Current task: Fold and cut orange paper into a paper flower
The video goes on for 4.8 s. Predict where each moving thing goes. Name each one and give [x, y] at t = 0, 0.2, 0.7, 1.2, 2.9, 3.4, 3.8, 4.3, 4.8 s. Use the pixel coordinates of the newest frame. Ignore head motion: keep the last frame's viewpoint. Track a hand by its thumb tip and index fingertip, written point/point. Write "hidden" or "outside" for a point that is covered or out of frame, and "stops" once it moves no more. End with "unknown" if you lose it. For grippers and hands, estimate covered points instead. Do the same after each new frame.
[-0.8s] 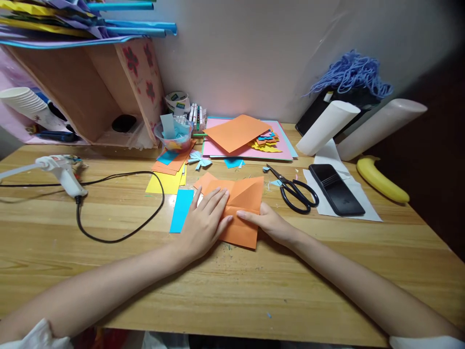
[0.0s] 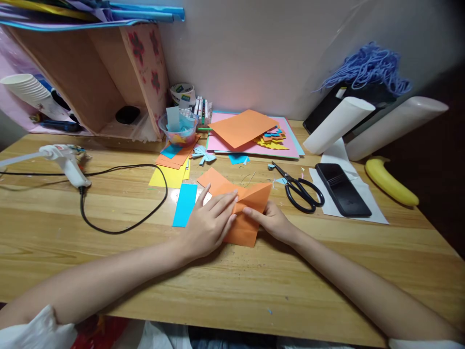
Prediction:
creased orange paper square: [240, 208] [241, 205] [239, 202] [239, 205] [235, 243] [232, 252] [224, 210] [230, 208] [232, 208]
right hand: [245, 210]/[236, 205] [249, 210]/[244, 207] [247, 219]/[248, 210] [247, 220]/[245, 210] [248, 217]/[250, 212] [243, 221]/[244, 219] [248, 194]/[249, 185] [242, 211]/[240, 196] [242, 211]/[240, 200]

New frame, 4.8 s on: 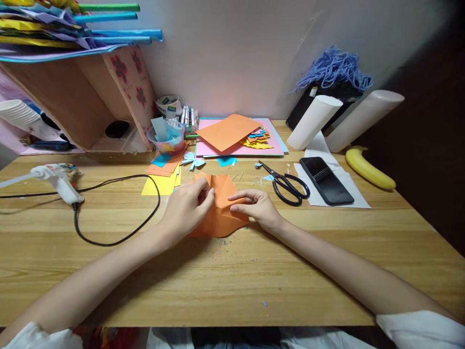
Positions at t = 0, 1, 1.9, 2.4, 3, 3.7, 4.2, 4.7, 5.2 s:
creased orange paper square: [220, 208] [221, 211] [220, 215] [222, 216] [220, 216] [223, 215] [223, 220] [218, 196] [219, 203]
left hand: [212, 192]/[205, 201] [216, 195]/[208, 203] [216, 197]/[208, 206] [216, 197]/[207, 206] [213, 195]/[207, 204] [215, 200]/[211, 205] [222, 207]/[219, 211] [212, 180]/[210, 185] [219, 197]/[219, 179]
right hand: [230, 211]/[229, 200] [229, 213]/[230, 208] [226, 216]/[226, 212] [228, 215]/[235, 213] [231, 211]/[229, 207] [232, 206]/[233, 203] [232, 214]/[230, 211] [243, 189]/[249, 188] [235, 201]/[238, 199]

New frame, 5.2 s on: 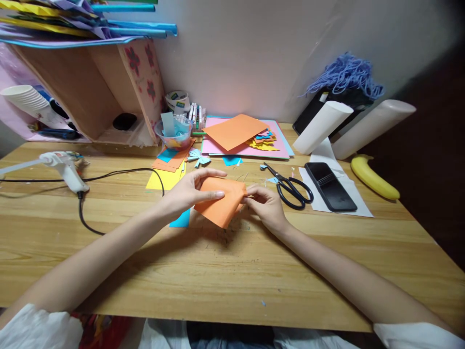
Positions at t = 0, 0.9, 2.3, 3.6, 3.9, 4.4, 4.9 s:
creased orange paper square: [224, 201] [236, 242] [225, 209] [231, 200] [232, 200] [231, 206] [237, 206]
left hand: [226, 195]/[225, 177] [241, 238]/[258, 206] [209, 204]/[224, 199] [228, 190]/[225, 174] [236, 205]/[229, 164] [239, 213]/[231, 183] [239, 212]/[242, 211]
right hand: [240, 200]/[243, 198] [238, 221]/[231, 216] [268, 182]/[259, 185] [245, 205]/[236, 191] [245, 206]/[237, 193] [243, 216]/[234, 201] [243, 220]/[236, 206]

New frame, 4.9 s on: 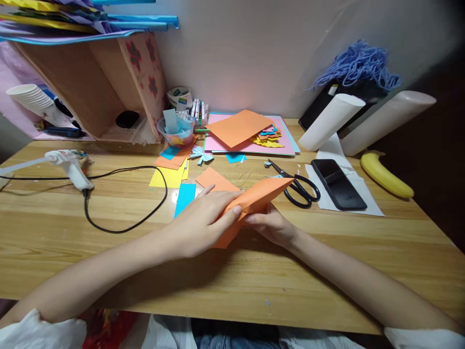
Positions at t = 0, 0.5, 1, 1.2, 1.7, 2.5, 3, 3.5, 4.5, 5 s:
creased orange paper square: [241, 205] [242, 204] [246, 221] [263, 230] [256, 230] [214, 187] [213, 178] [227, 173] [236, 191] [226, 208]
left hand: [243, 210]/[246, 210] [234, 207]/[244, 196] [227, 190]/[229, 164] [232, 200]/[229, 155] [245, 211]/[248, 192] [205, 165]/[208, 162] [204, 166]/[205, 161] [206, 174]/[206, 172] [229, 204]/[243, 186] [230, 196]/[234, 183]
right hand: [247, 219]/[239, 204] [246, 214]/[236, 198] [258, 196]/[244, 192] [262, 194]/[240, 196] [261, 195]/[240, 194] [264, 182]/[233, 185] [244, 199]/[247, 188] [257, 184]/[262, 178] [254, 191]/[247, 167] [243, 201]/[245, 178]

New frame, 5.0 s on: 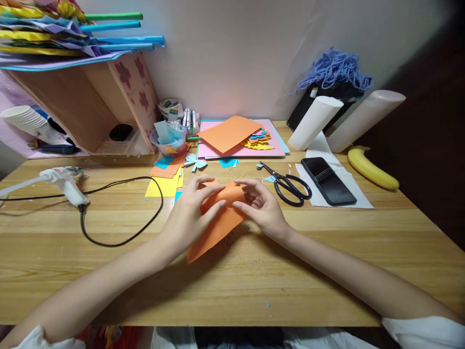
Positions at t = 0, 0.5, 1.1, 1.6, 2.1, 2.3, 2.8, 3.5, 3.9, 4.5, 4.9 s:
creased orange paper square: [220, 213] [215, 228] [216, 239] [216, 226] [223, 212] [225, 207] [225, 212] [227, 189] [224, 192] [227, 199] [222, 202]
left hand: [223, 201]/[226, 188] [226, 210]/[229, 203] [225, 218]/[232, 217] [212, 199]/[217, 201] [212, 191]/[215, 193] [214, 195]/[219, 199] [223, 208]/[226, 213] [219, 187]/[207, 162] [221, 196]/[219, 178] [218, 200]/[219, 196] [222, 205]/[221, 197]
right hand: [236, 205]/[236, 183] [235, 208]/[233, 195] [240, 210]/[236, 208] [233, 206]/[238, 195] [233, 214]/[237, 194] [233, 213]/[232, 199] [234, 211]/[232, 210] [244, 190]/[248, 184] [240, 197]/[243, 195] [241, 197]/[245, 199] [235, 203]/[234, 201]

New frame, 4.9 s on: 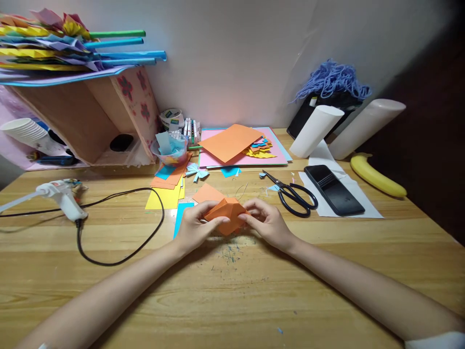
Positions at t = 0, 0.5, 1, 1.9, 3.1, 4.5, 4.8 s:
creased orange paper square: [227, 215] [234, 222] [232, 227] [233, 223] [231, 226] [230, 230] [231, 232]
left hand: [226, 218]/[225, 209] [231, 228]/[230, 221] [231, 228]/[227, 222] [233, 229]/[232, 225] [227, 221]/[226, 226] [232, 234]/[234, 229] [237, 236]/[237, 229]
right hand: [241, 216]/[239, 214] [244, 226]/[234, 213] [247, 227]/[239, 219] [246, 234]/[242, 228] [245, 233]/[243, 234] [242, 242]/[246, 240] [242, 241]/[242, 241]

